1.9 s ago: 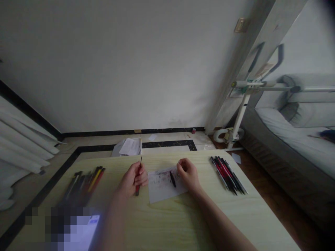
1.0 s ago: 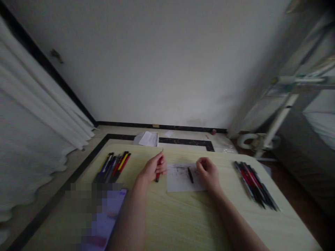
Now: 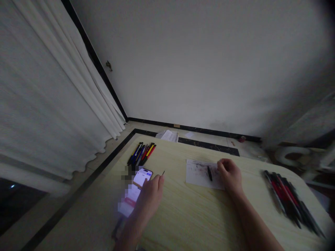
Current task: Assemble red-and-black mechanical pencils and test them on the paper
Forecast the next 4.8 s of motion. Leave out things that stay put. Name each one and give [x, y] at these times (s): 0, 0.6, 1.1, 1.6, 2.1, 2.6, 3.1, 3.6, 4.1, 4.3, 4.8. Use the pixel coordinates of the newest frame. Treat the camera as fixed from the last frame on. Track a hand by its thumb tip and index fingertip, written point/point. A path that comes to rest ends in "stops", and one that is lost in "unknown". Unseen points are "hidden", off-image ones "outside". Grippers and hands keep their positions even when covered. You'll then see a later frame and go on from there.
red-and-black pencil barrel with exposed core: [159, 182] [173, 166] [186, 158] stops
left hand: [165, 180]/[165, 185] [176, 160]/[175, 171] [186, 146]/[185, 153] [188, 148]/[190, 151] stops

